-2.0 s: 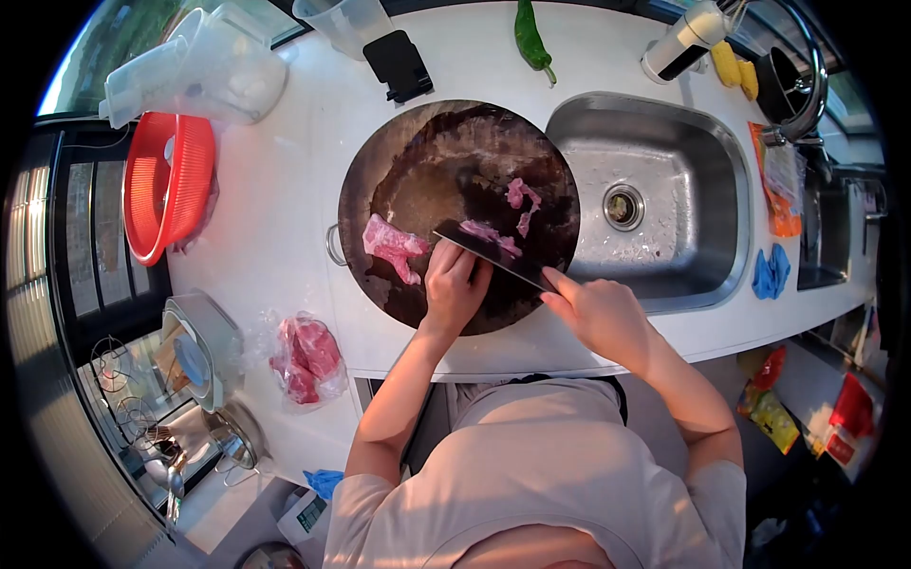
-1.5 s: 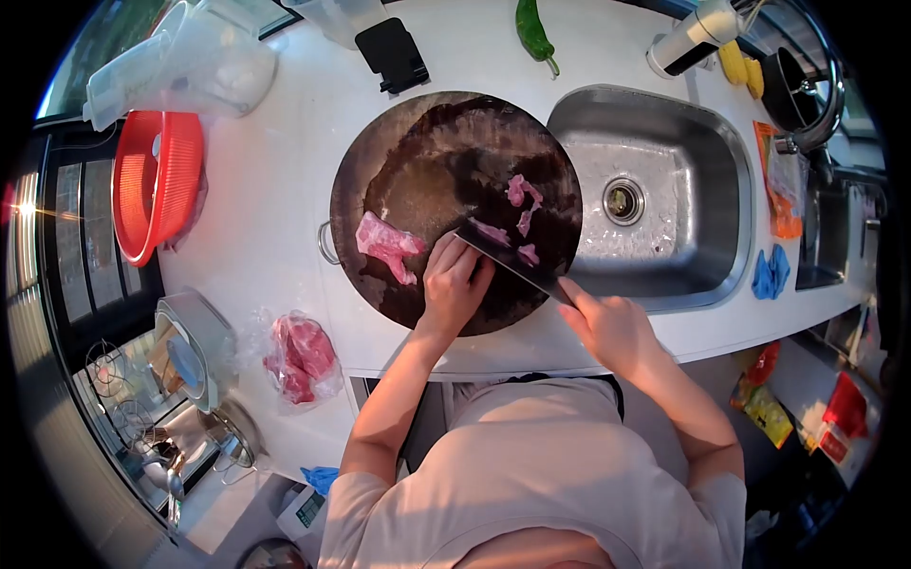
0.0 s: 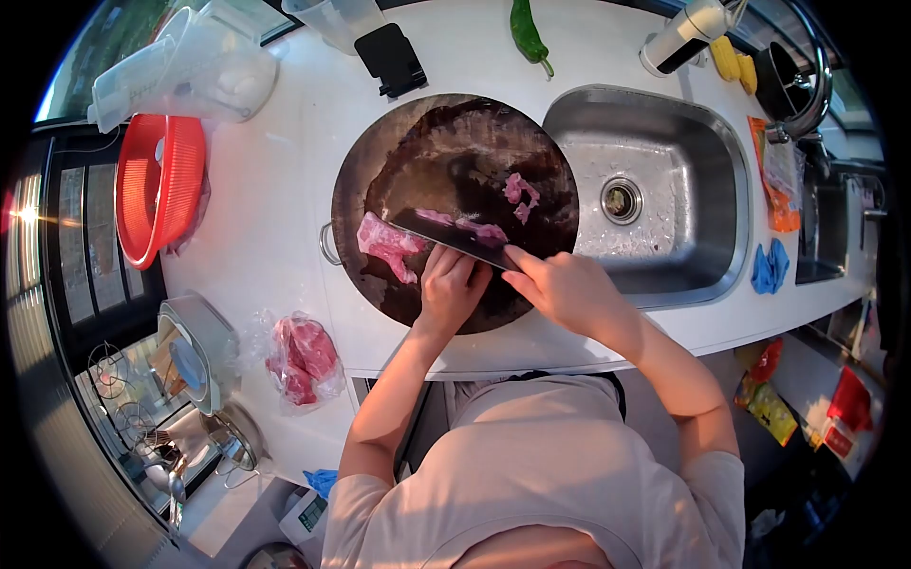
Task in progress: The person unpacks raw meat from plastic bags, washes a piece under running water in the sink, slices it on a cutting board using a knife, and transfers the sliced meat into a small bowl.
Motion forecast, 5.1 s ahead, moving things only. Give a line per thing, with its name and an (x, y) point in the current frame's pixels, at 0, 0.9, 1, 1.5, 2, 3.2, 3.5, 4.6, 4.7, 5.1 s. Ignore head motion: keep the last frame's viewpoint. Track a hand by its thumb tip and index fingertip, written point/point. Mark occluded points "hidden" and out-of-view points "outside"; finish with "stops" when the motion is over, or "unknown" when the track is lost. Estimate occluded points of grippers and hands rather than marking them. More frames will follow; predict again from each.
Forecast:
kitchen knife: (453, 238) (526, 213) (517, 213) (466, 246) (483, 248) (441, 239) (485, 255) (476, 254) (446, 244) (486, 255)
left hand: (483, 261)/(483, 244) (481, 259)/(485, 251) (481, 259)/(484, 251) (478, 263)/(479, 250) (481, 261)/(483, 245) (474, 263)/(473, 248) stops
right hand: (509, 280)/(519, 261) (581, 264)/(592, 282) (571, 271)/(576, 269) (521, 288)/(529, 267) (536, 294)/(542, 262) (502, 278)/(511, 262) (543, 300)/(549, 274) (533, 294)/(548, 277) (501, 281)/(518, 269) (547, 296)/(553, 272)

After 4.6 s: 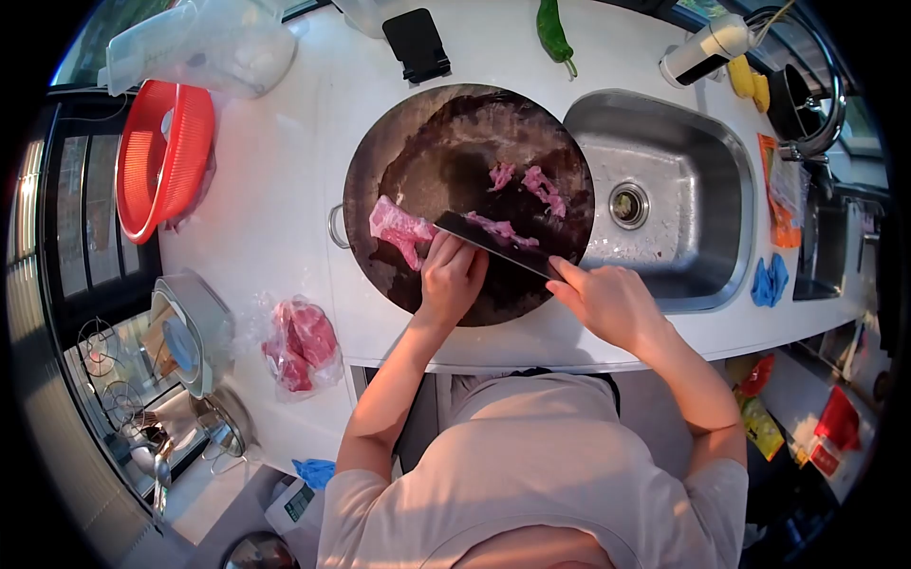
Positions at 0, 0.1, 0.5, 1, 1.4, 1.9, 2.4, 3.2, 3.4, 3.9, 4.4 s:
kitchen knife: (494, 245) (464, 232) (502, 247) (534, 219) (521, 221) (491, 218) (505, 249) (439, 208) (515, 206) (505, 246) (461, 229)
right hand: (549, 288)/(563, 273) (519, 273)/(535, 263) (561, 292)/(568, 268) (589, 265)/(596, 276) (582, 272)/(583, 255) (550, 260)/(554, 252) (563, 292)/(574, 268) (494, 247)/(506, 235) (572, 243)/(589, 272) (566, 290)/(576, 267) (521, 265)/(538, 249)

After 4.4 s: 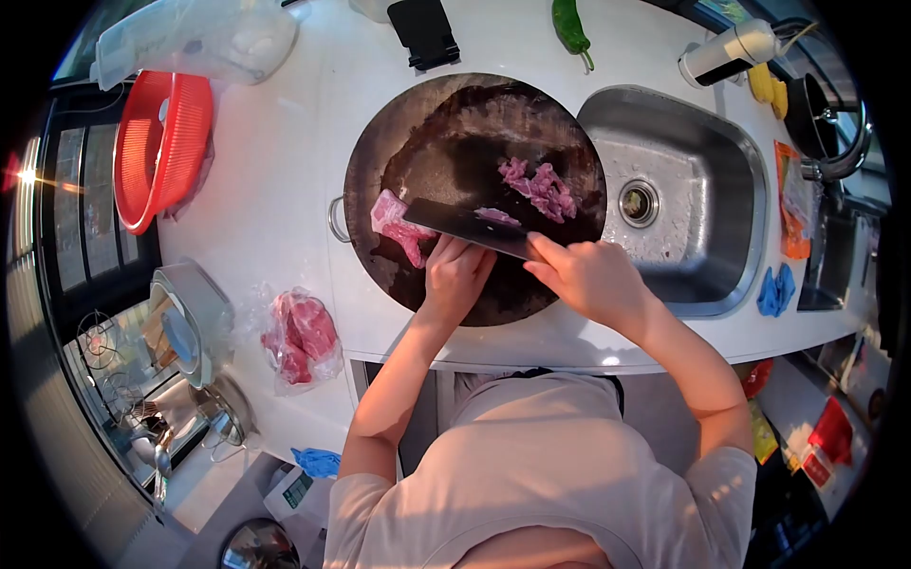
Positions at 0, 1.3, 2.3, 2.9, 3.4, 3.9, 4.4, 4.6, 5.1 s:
kitchen knife: (467, 229) (500, 242) (533, 222) (504, 239) (503, 246) (510, 250) (533, 231) (553, 209) (492, 241)
right hand: (530, 270)/(547, 253) (565, 283)/(576, 265) (594, 267)/(610, 276) (564, 281)/(578, 267) (574, 282)/(579, 262) (571, 284)/(587, 272) (592, 279)/(603, 283) (609, 272)/(617, 285) (553, 278)/(569, 274)

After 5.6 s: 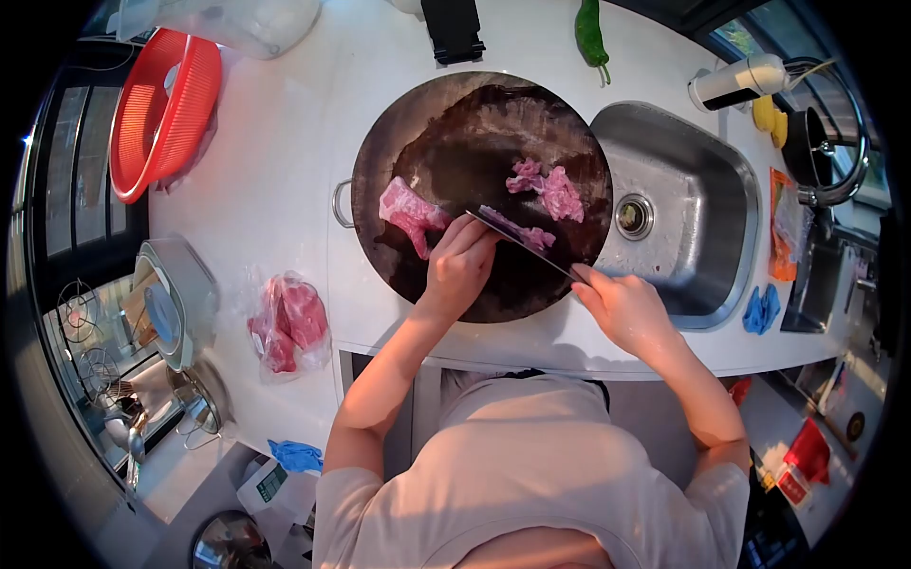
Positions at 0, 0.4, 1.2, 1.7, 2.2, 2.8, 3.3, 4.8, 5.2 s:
kitchen knife: (520, 243) (521, 221) (489, 223) (498, 235) (501, 239) (538, 221) (469, 221) (498, 246) (487, 225)
small chunk of raw meat: (497, 220) (503, 226) (496, 214) (492, 223) (495, 227) (492, 233) (490, 229) (490, 228) (480, 230)
right hand: (574, 287)/(582, 278) (576, 267)/(588, 284) (542, 271)/(558, 271) (556, 279)/(564, 280) (555, 284)/(562, 286) (588, 284)/(591, 277) (516, 269)/(531, 270) (550, 291)/(564, 289) (541, 274)/(556, 287)

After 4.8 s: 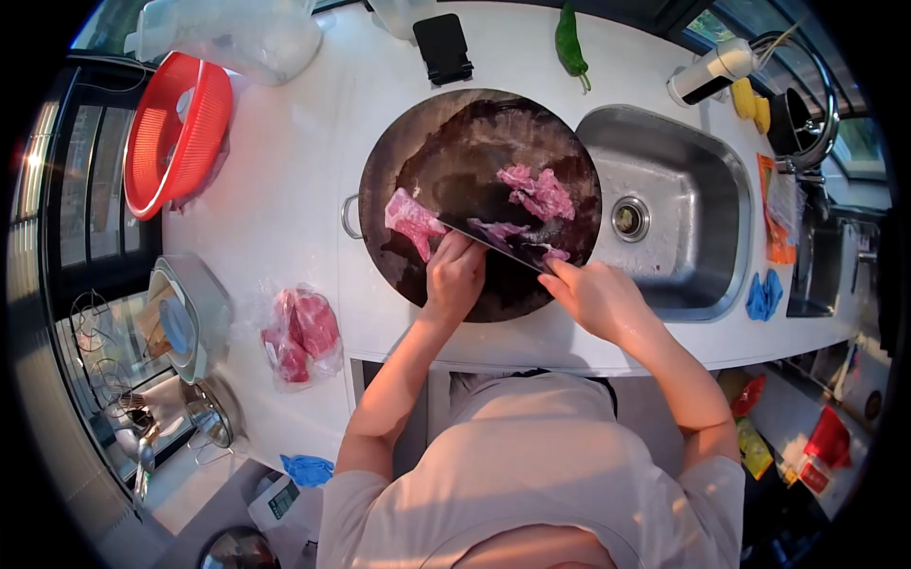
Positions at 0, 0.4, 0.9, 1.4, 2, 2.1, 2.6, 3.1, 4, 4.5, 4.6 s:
kitchen knife: (494, 243) (483, 226) (498, 258) (440, 207) (497, 268) (514, 251) (539, 226) (527, 260) (471, 216) (531, 228) (519, 253)
fatty forked piece of raw meat: (413, 220) (413, 220) (413, 220) (413, 220) (418, 221) (421, 222) (494, 245) (499, 232) (488, 216) (497, 234) (499, 231)
left hand: (477, 250)/(486, 240) (478, 249)/(485, 243) (473, 252)/(479, 246) (474, 251)/(479, 243) (409, 221)/(388, 217) (419, 220)/(402, 216) (482, 232)/(475, 214) (495, 258)/(501, 243) (504, 251)/(501, 235) (498, 254)/(502, 241) (499, 256)/(500, 239)
right hand: (545, 281)/(559, 280) (536, 266)/(552, 280) (549, 304)/(557, 293) (489, 247)/(506, 260) (549, 311)/(561, 323) (561, 297)/(570, 310) (582, 279)/(585, 291) (574, 307)/(581, 285) (510, 260)/(533, 262) (581, 283)/(587, 273) (571, 303)/(580, 284)

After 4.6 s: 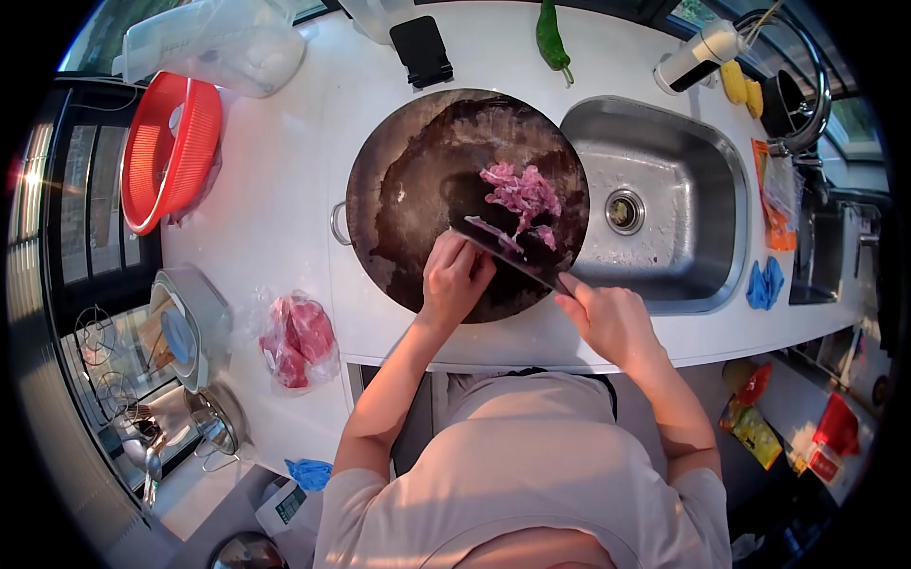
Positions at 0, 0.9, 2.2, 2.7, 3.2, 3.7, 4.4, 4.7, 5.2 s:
kitchen knife: (504, 252) (439, 215) (497, 251) (482, 233) (499, 256) (451, 232) (515, 229) (509, 243) (422, 223)
right hand: (558, 301)/(568, 280) (484, 260)/(497, 247) (543, 294)/(556, 270) (537, 270)/(554, 279) (555, 299)/(570, 287) (507, 273)/(525, 261) (569, 269)/(588, 287) (565, 284)/(578, 281) (474, 259)/(500, 253)

